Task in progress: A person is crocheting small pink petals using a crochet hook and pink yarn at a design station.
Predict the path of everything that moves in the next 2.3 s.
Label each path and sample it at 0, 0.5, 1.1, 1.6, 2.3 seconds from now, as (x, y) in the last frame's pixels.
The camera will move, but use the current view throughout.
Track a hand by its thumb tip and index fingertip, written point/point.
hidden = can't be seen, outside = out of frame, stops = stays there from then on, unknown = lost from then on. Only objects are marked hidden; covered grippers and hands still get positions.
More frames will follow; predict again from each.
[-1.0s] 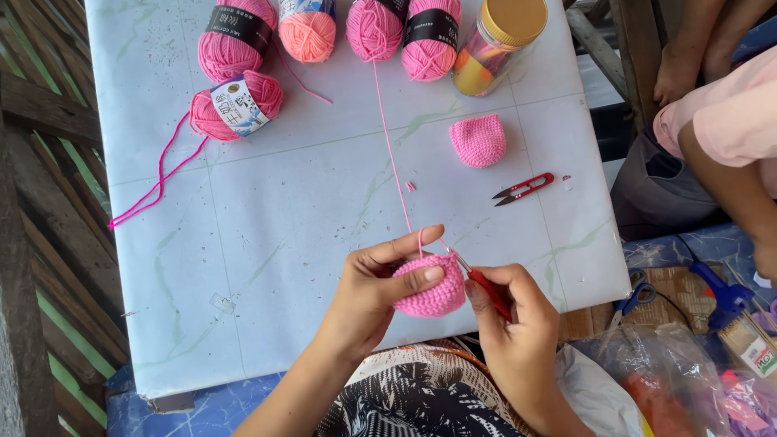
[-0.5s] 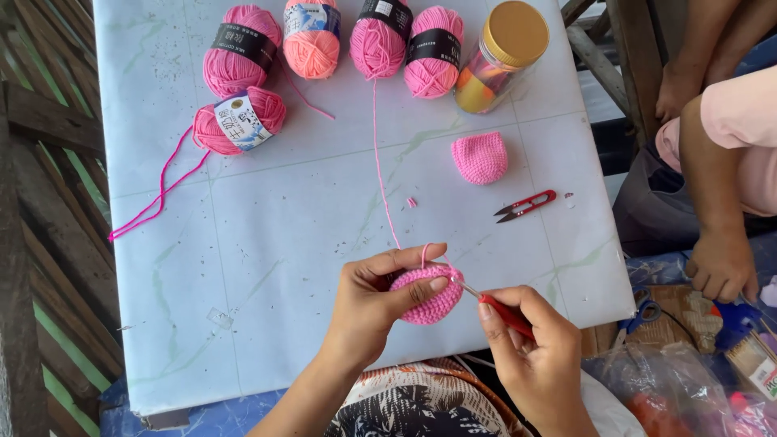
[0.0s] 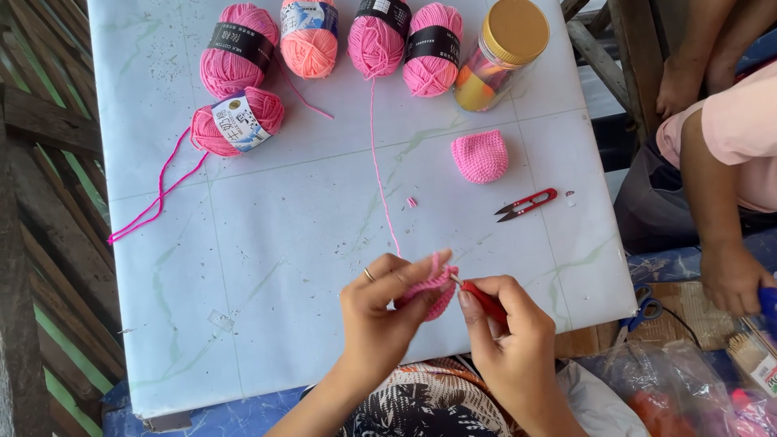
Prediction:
pink crocheted petal: (430, 293) (422, 262) (421, 279) (416, 297) (413, 290)
red-handled crochet hook: (478, 296) (465, 286) (470, 277) (465, 283) (460, 274)
left hand: (445, 288)/(444, 260) (415, 268)/(430, 246) (428, 267)/(431, 232) (432, 290)/(440, 252) (429, 278)/(412, 211)
right hand: (464, 297)/(464, 299) (456, 287)/(453, 292) (470, 286)/(465, 281) (446, 291)/(454, 289) (473, 285)/(448, 260)

